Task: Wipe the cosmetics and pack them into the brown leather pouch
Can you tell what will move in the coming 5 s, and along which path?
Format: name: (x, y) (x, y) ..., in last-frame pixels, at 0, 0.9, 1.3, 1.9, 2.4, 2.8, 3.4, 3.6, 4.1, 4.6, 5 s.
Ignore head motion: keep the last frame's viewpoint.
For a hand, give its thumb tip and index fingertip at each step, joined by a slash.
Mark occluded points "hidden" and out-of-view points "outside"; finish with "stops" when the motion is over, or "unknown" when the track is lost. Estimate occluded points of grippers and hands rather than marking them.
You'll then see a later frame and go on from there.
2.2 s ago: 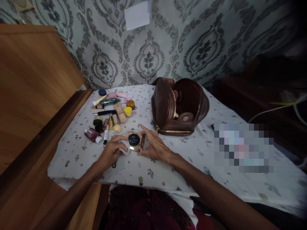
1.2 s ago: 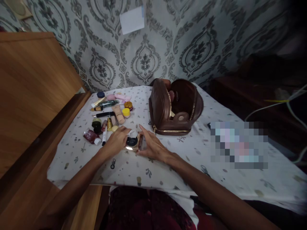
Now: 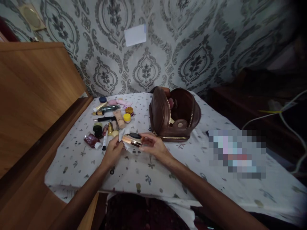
gold square powder compact: (132, 139) (141, 142) (145, 145) (145, 146) (142, 143) (140, 141) (141, 140) (142, 140) (143, 140) (141, 140) (140, 140)
white wipe: (124, 137) (129, 139) (134, 140) (137, 141) (148, 147) (129, 137) (147, 145) (146, 143) (134, 135) (143, 143) (134, 134)
left hand: (125, 142)/(127, 141) (127, 142)/(128, 144) (131, 145)/(135, 135) (130, 146)/(136, 135) (140, 151)/(147, 141) (129, 139)/(128, 145) (140, 149)/(146, 139) (139, 147)/(146, 137) (131, 140)/(134, 131) (136, 147)/(145, 138) (128, 139)/(132, 133)
right hand: (139, 149)/(138, 135) (143, 143)/(139, 140) (141, 145)/(139, 140) (141, 148)/(138, 144) (143, 149)/(140, 145) (140, 146)/(141, 137) (141, 152)/(141, 150) (141, 150)/(142, 150) (141, 144)/(142, 140) (143, 143)/(141, 142) (139, 143)/(141, 142)

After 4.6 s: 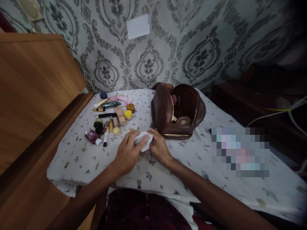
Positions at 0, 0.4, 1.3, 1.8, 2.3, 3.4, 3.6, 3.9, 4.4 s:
gold square powder compact: (142, 136) (141, 136) (146, 136) (146, 132) (145, 136) (148, 131) (150, 130) (150, 129) (143, 131)
white wipe: (144, 140) (135, 131) (141, 133) (147, 142) (131, 133) (152, 142) (140, 132) (138, 139) (143, 147)
left hand: (137, 144)/(146, 135) (129, 135)/(133, 130) (134, 139)/(139, 125) (136, 146)/(152, 142) (125, 139)/(136, 135) (148, 149)/(155, 148) (139, 140)/(144, 131) (144, 139)/(143, 133) (147, 140)/(146, 143)
right hand: (144, 140)/(142, 139) (140, 140)/(142, 138) (150, 128)/(143, 128) (151, 126)/(144, 127) (153, 127)/(140, 128) (154, 125)/(142, 127) (155, 125)/(145, 126) (154, 125)/(143, 124) (147, 134)/(144, 131)

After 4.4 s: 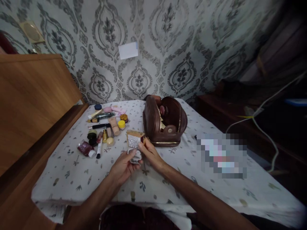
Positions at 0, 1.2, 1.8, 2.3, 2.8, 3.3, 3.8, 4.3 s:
gold square powder compact: (135, 141) (163, 112) stops
white wipe: (135, 156) (128, 146) (130, 148) stops
left hand: (139, 149)/(138, 152) (129, 149)/(129, 143) (129, 151)/(131, 146) (129, 151)/(131, 146) (128, 152)/(131, 146) stops
right hand: (138, 143)/(135, 140) (166, 110)/(163, 108) (165, 116)/(163, 111) (170, 117)/(164, 111) (170, 117)/(163, 111) (167, 127)/(163, 122) (167, 128)/(163, 125) (167, 120)/(162, 117)

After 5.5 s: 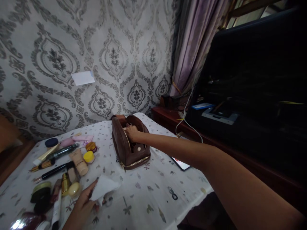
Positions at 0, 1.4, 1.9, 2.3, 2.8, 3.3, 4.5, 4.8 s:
white wipe: (104, 188) (31, 217) (76, 221) (106, 210) (41, 165) hidden (28, 168) (19, 178)
small gold and black cosmetic stick: (43, 165) (43, 165) (43, 165) (43, 165) hidden hidden (38, 173) (36, 174)
left hand: (97, 198)/(103, 183) (19, 221)/(33, 209) (68, 218)/(79, 211) (105, 218)/(106, 213) (38, 168)/(43, 162) unknown

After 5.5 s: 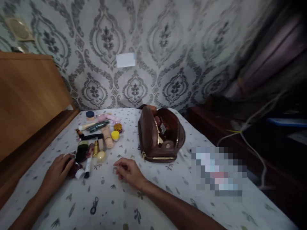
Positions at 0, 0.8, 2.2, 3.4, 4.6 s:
white wipe: (69, 157) (67, 160) (103, 148) (96, 140) (128, 160)
dark red bottle with white cap: (75, 170) (74, 177) (105, 176) (109, 178) (104, 180)
foundation bottle with black cap: (101, 143) (101, 143) hidden (98, 141) (129, 146)
left hand: (73, 161)/(75, 159) (67, 158)/(70, 167) (100, 147)/(98, 146) (101, 143)/(99, 135) (123, 172)/(136, 164)
right hand: (115, 168)/(113, 168) (114, 174)/(110, 173) (115, 167)/(116, 163) (121, 158)/(120, 157) (130, 144)/(122, 150)

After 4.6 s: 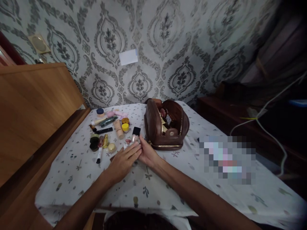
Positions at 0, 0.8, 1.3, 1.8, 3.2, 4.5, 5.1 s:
white wipe: (135, 146) (141, 156) (128, 135) (137, 154) (140, 166) (124, 158) (118, 143)
foundation bottle with black cap: (135, 135) (139, 137) (135, 150) (137, 141) (139, 144) (131, 141) (128, 145)
left hand: (131, 156)/(143, 150) (135, 159)/(144, 149) (124, 134)/(129, 128) (132, 155)/(140, 150) (137, 163)/(137, 155) (125, 154)/(124, 151) (119, 146)/(121, 137)
right hand: (137, 134)/(129, 139) (139, 132)/(131, 135) (134, 136)/(129, 144) (138, 133)/(134, 138) (139, 135)/(136, 141) (130, 143)/(129, 138) (123, 154)/(125, 144)

